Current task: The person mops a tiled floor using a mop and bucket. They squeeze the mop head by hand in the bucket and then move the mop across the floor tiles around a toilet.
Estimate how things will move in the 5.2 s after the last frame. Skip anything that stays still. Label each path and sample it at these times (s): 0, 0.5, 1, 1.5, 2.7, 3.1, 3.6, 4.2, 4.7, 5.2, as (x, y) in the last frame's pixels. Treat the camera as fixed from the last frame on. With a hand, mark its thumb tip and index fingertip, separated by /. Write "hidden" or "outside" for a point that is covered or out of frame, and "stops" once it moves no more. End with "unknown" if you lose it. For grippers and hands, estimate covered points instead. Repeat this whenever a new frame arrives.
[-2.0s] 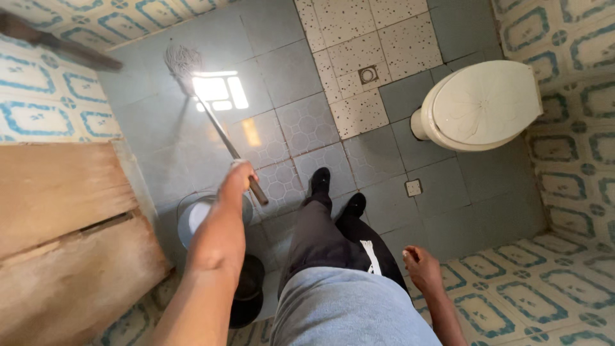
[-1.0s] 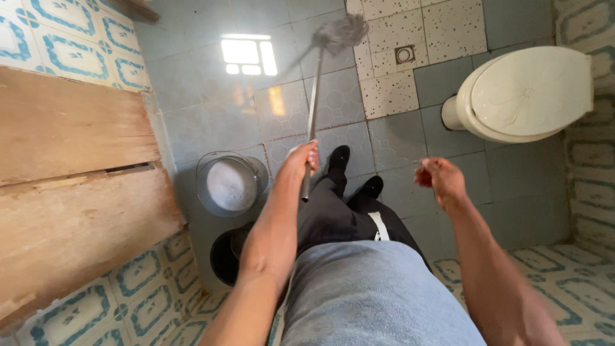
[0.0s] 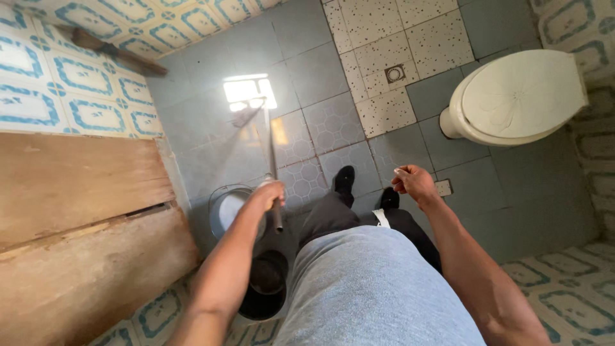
string mop with metal handle: (271, 154) (368, 142) (463, 162) (494, 169) (488, 259) (463, 326) (435, 261) (484, 221) (412, 313) (299, 312)
left hand: (284, 186)/(283, 189) (366, 179)/(368, 184) (461, 192)/(457, 200) (450, 178)/(446, 174) (428, 263)/(445, 258) (400, 311)/(410, 317) (384, 275)/(388, 269) (443, 238)/(440, 229) (364, 285)/(370, 278) (259, 278)/(262, 280)
right hand: (399, 171)/(397, 175) (449, 190)/(443, 193) (470, 220)/(479, 193) (564, 255)/(553, 255) (470, 269)/(455, 278) outside (408, 310)/(405, 300) (479, 253)/(468, 253) (388, 302)/(379, 302) (264, 309)/(265, 309)

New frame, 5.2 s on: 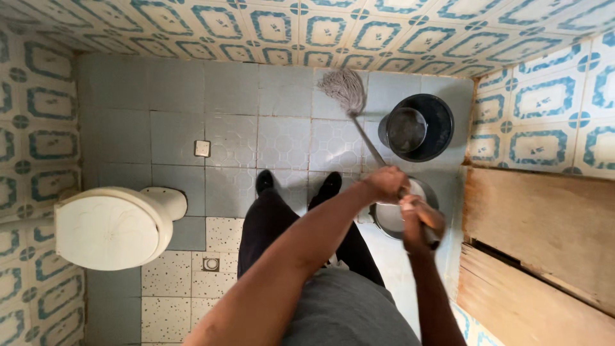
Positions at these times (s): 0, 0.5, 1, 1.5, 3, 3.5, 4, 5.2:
string mop with metal handle: (376, 156) (268, 135) (105, 139) (263, 114) (51, 117) (157, 115) (185, 120) (39, 122)
left hand: (404, 198)/(402, 190) (319, 164)/(320, 152) (165, 149)/(161, 157) (303, 140)/(301, 143) (131, 146)/(129, 146) (224, 154)/(227, 149) (232, 153)/(230, 152) (71, 157)/(69, 156)
right hand: (406, 203)/(405, 202) (312, 154)/(312, 170) (120, 187)/(135, 184) (250, 163)/(256, 163) (56, 169)/(73, 165) (140, 156)/(133, 154) (201, 144)/(200, 146) (277, 143)/(282, 144)

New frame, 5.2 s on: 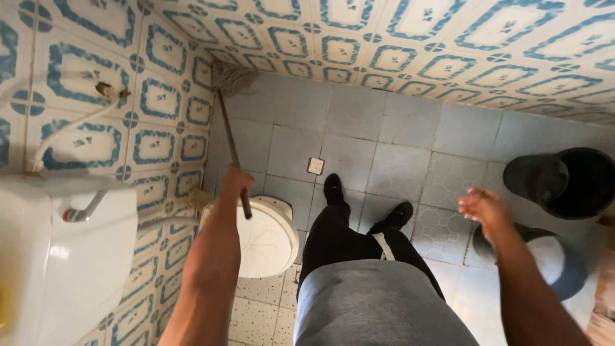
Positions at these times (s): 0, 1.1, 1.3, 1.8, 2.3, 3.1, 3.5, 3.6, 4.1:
string mop with metal handle: (232, 142) (433, 177) (432, 171) (298, 167) (245, 160) (428, 209) (433, 201) (416, 195) (290, 201)
left hand: (251, 177)/(248, 175) (402, 211)/(398, 200) (403, 202)/(392, 207) (293, 204)/(291, 211) (267, 201)/(262, 191) (413, 247)/(411, 245) (423, 224)/(413, 226) (405, 220)/(394, 223) (288, 229)/(288, 234)
right hand: (469, 193)/(466, 193) (458, 267)/(453, 267) (466, 291)/(459, 290) (444, 242)/(440, 243) (438, 227)/(435, 226) (476, 306)/(471, 305) (471, 314)/(464, 313) (463, 313)/(457, 313) (445, 247)/(445, 240)

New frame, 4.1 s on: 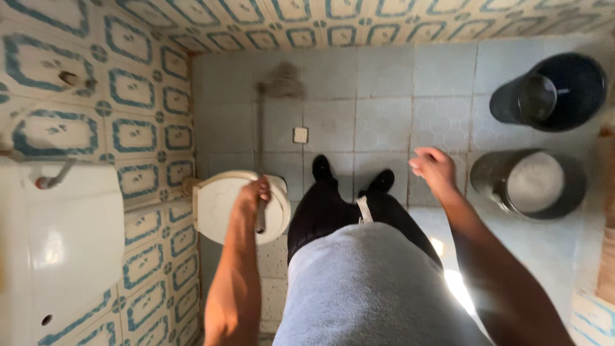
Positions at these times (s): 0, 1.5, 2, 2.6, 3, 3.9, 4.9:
string mop with metal handle: (260, 149) (335, 109) (369, 73) (365, 128) (244, 123) (269, 108) (322, 140)
left hand: (265, 178)/(265, 181) (310, 121)/(321, 119) (338, 88)/(340, 78) (374, 174)/(366, 173) (260, 173)/(262, 163) (242, 108)/(250, 127) (353, 184)/(344, 180)
right hand: (416, 161)/(417, 154) (453, 208)/(447, 203) (445, 243)/(440, 240) (436, 212)/(431, 210) (423, 180)/(419, 179) (446, 180)/(442, 179) (425, 197)/(422, 197)

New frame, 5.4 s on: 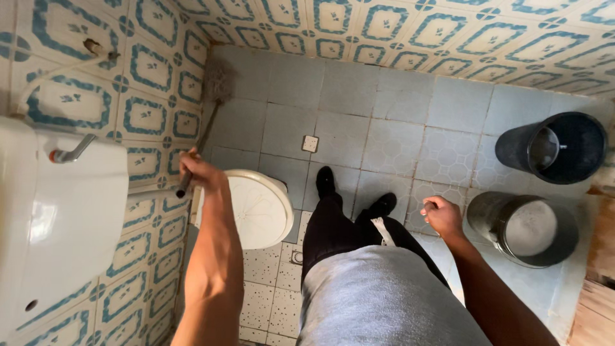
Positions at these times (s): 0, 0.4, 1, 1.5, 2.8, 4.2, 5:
string mop with metal handle: (208, 130) (283, 116) (424, 152) (295, 115) (421, 159) (413, 142) (320, 135)
left hand: (183, 157)/(195, 154) (260, 126)/(269, 129) (424, 197)/(413, 199) (287, 146)/(293, 151) (426, 195)/(410, 195) (369, 153)/(378, 155) (330, 166)/(330, 169)
right hand: (429, 204)/(425, 203) (448, 205)/(445, 204) (468, 221)/(463, 218) (457, 209)/(453, 207) (465, 231)/(460, 229) (452, 217)/(447, 216) (447, 220)/(443, 219)

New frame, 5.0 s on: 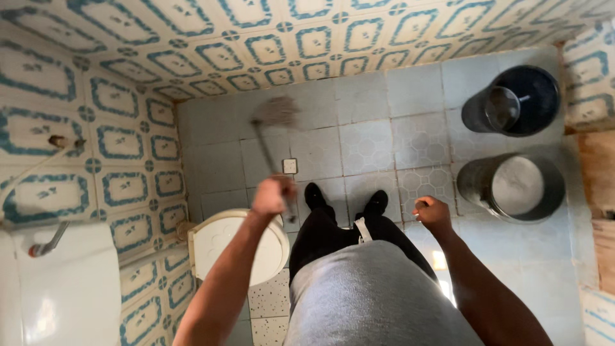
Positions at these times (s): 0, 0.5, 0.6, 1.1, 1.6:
string mop with metal handle: (270, 161) (185, 172) (205, 168) (374, 155) (254, 145)
left hand: (288, 186)/(289, 189) (154, 197)/(165, 194) (171, 189)/(181, 188) (385, 208)/(385, 203) (296, 193)/(291, 193)
right hand: (418, 203)/(415, 203) (396, 195)/(394, 194) (399, 200)/(397, 201) (420, 217)/(417, 219) (415, 215)/(412, 214)

